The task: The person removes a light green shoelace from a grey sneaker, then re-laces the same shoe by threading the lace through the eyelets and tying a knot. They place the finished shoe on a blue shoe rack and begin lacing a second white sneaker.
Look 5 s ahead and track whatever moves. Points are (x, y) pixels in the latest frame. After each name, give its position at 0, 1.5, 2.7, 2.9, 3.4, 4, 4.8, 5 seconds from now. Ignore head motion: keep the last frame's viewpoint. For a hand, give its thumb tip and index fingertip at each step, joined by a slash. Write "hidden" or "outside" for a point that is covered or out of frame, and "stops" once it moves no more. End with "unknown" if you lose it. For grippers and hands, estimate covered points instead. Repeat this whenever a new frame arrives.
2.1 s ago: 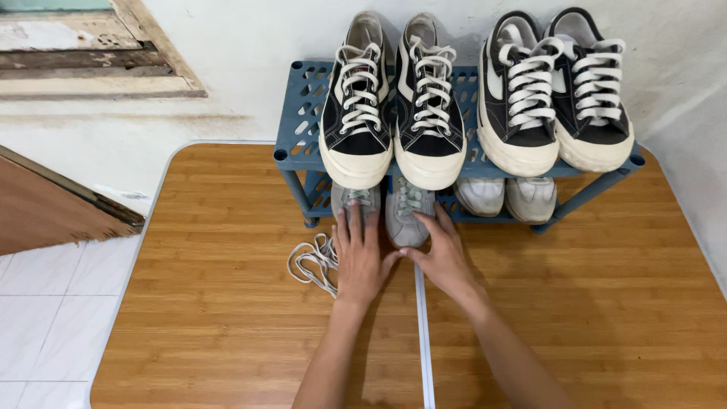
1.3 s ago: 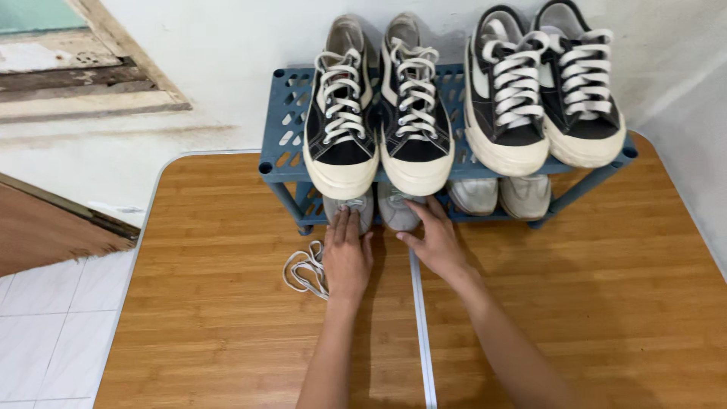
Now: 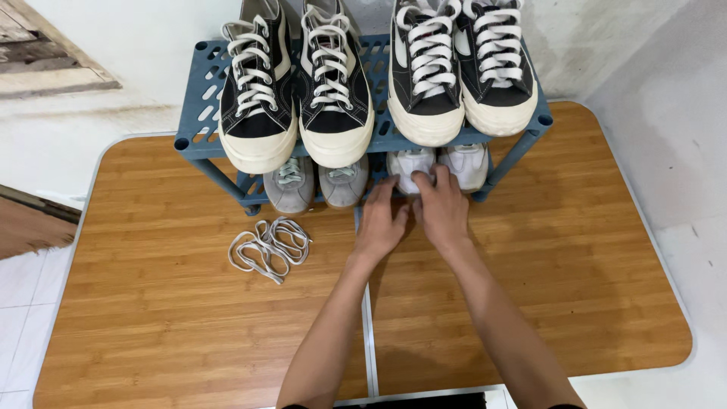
white sneaker with beige stripes: (411, 167) (371, 269) (360, 257) stops
white shoelace: (257, 256) (257, 256) (257, 256) (248, 255) (256, 279) (304, 277) (271, 289) (270, 294)
left hand: (403, 209)/(395, 176) (374, 290)/(345, 260) (258, 299)/(251, 288) (254, 296)/(249, 287) (255, 297)/(247, 275) (261, 280)/(261, 280) (313, 274)/(314, 259) (325, 273)/(325, 272)
right hand: (419, 202)/(414, 177) (374, 283)/(393, 248) (265, 295)/(268, 287) (261, 291)/(265, 278) (270, 290)/(271, 285) (323, 270)/(318, 266) (323, 278)/(323, 272) (329, 275)/(335, 272)

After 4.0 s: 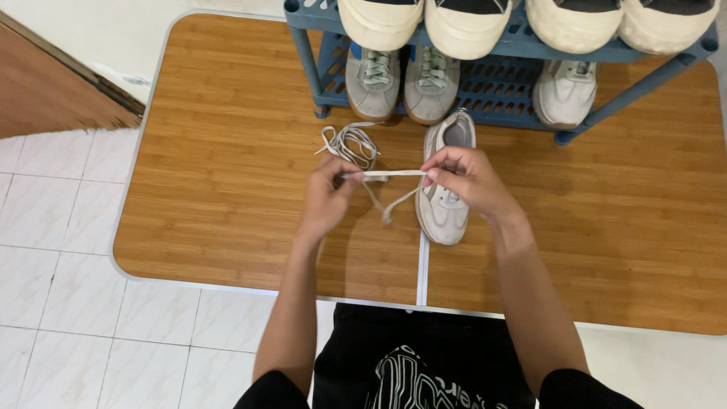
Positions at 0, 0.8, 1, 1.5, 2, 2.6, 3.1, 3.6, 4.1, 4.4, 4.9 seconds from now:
white shoelace: (389, 187) (359, 191) (357, 196) (376, 181) (351, 197) (358, 195) stops
left hand: (361, 176)/(361, 176) (425, 174)/(425, 161) (436, 176)/(433, 176) (369, 175)/(368, 177) (428, 185)/(425, 175) (433, 198)/(429, 194) (437, 198)/(432, 195) (439, 200)/(435, 198) (449, 208)/(461, 177) (460, 199)/(464, 186) (465, 191)/(464, 185)
right hand: (431, 174)/(425, 170) (435, 180)/(435, 174) (440, 179)/(447, 176) (474, 182)/(479, 180) (457, 188)/(460, 187) (462, 195)/(459, 189) (457, 197)/(449, 189) (455, 200)/(454, 198) (474, 208)/(469, 190) (490, 187)/(488, 182) (476, 190)/(483, 181)

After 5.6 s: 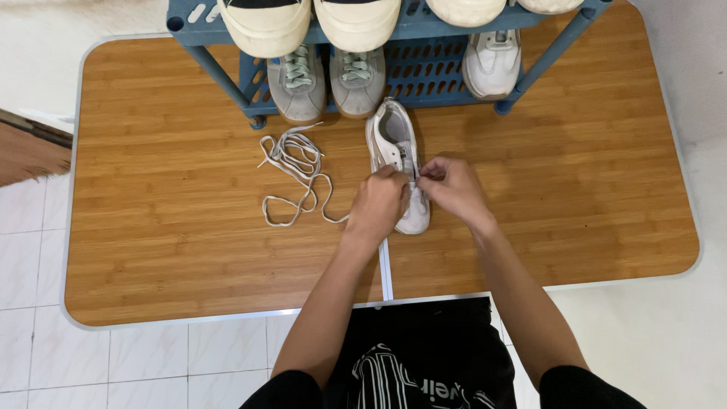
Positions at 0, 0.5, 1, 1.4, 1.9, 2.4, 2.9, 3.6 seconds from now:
left hand: (405, 186)/(405, 185) (410, 187)/(413, 180) (409, 187)/(411, 184) (420, 209)/(411, 182) (410, 211)/(403, 183) stops
right hand: (419, 181)/(420, 175) (423, 193)/(423, 182) (422, 191)/(421, 182) (432, 188)/(431, 184) (496, 176)/(493, 174) (415, 195)/(423, 191) (451, 178)/(455, 186) (409, 194)/(422, 188)

